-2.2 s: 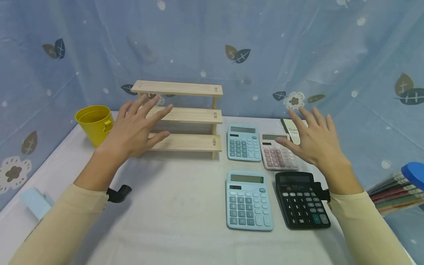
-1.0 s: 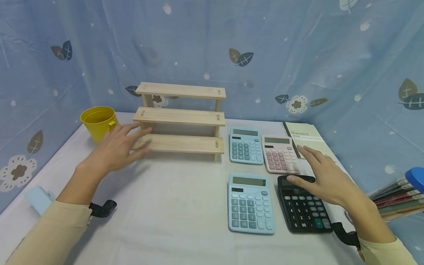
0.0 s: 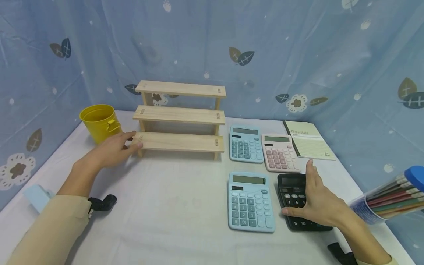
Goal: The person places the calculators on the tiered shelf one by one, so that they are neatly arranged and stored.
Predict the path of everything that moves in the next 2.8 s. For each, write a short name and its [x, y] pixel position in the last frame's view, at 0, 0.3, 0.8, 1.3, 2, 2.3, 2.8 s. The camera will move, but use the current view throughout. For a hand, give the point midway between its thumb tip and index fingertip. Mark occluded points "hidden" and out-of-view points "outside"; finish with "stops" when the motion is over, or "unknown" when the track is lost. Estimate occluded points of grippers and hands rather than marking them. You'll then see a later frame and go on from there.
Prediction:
black calculator: [303, 202] [303, 201] [302, 185] [295, 153] [268, 127] [254, 117] [229, 97]
right hand: [299, 187] [302, 190] [303, 176] [298, 144] [272, 118] [258, 106] [232, 87]

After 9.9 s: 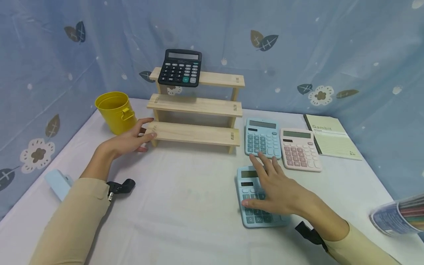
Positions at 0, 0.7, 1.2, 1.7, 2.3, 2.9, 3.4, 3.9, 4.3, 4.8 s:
light blue calculator: [262, 197] [268, 192] [273, 188] [273, 175] [274, 152] [265, 116] [258, 81] [240, 73] [228, 72] [223, 74]
right hand: [247, 179] [260, 184] [270, 182] [277, 169] [282, 148] [271, 109] [262, 73] [241, 68] [229, 64] [223, 68]

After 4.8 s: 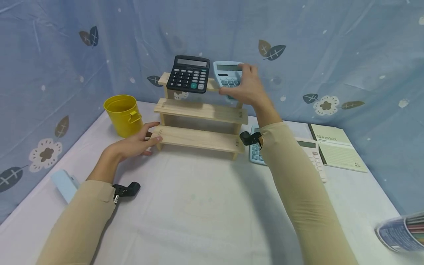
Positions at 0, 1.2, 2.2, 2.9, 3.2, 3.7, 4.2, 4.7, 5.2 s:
right hand: [231, 75] [226, 78] [231, 76] [252, 103] [263, 114] [276, 123] [286, 134] [296, 145] [300, 154]

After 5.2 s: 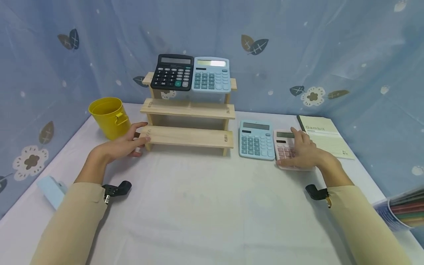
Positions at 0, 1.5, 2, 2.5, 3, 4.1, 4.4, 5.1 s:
pink calculator: [293, 149] [292, 136] [280, 131] [264, 125] [242, 119] [199, 119] [194, 118] [183, 110]
right hand: [287, 146] [297, 133] [286, 130] [269, 122] [246, 117] [201, 118] [195, 116] [181, 112]

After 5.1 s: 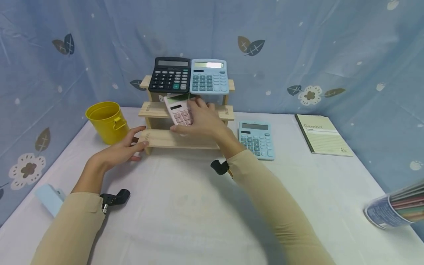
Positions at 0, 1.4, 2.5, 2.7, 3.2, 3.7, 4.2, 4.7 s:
pink calculator: [182, 113] [165, 108] stops
right hand: [180, 114] [166, 110] [178, 124] [185, 124] [209, 125] [237, 129] [247, 132] [252, 129]

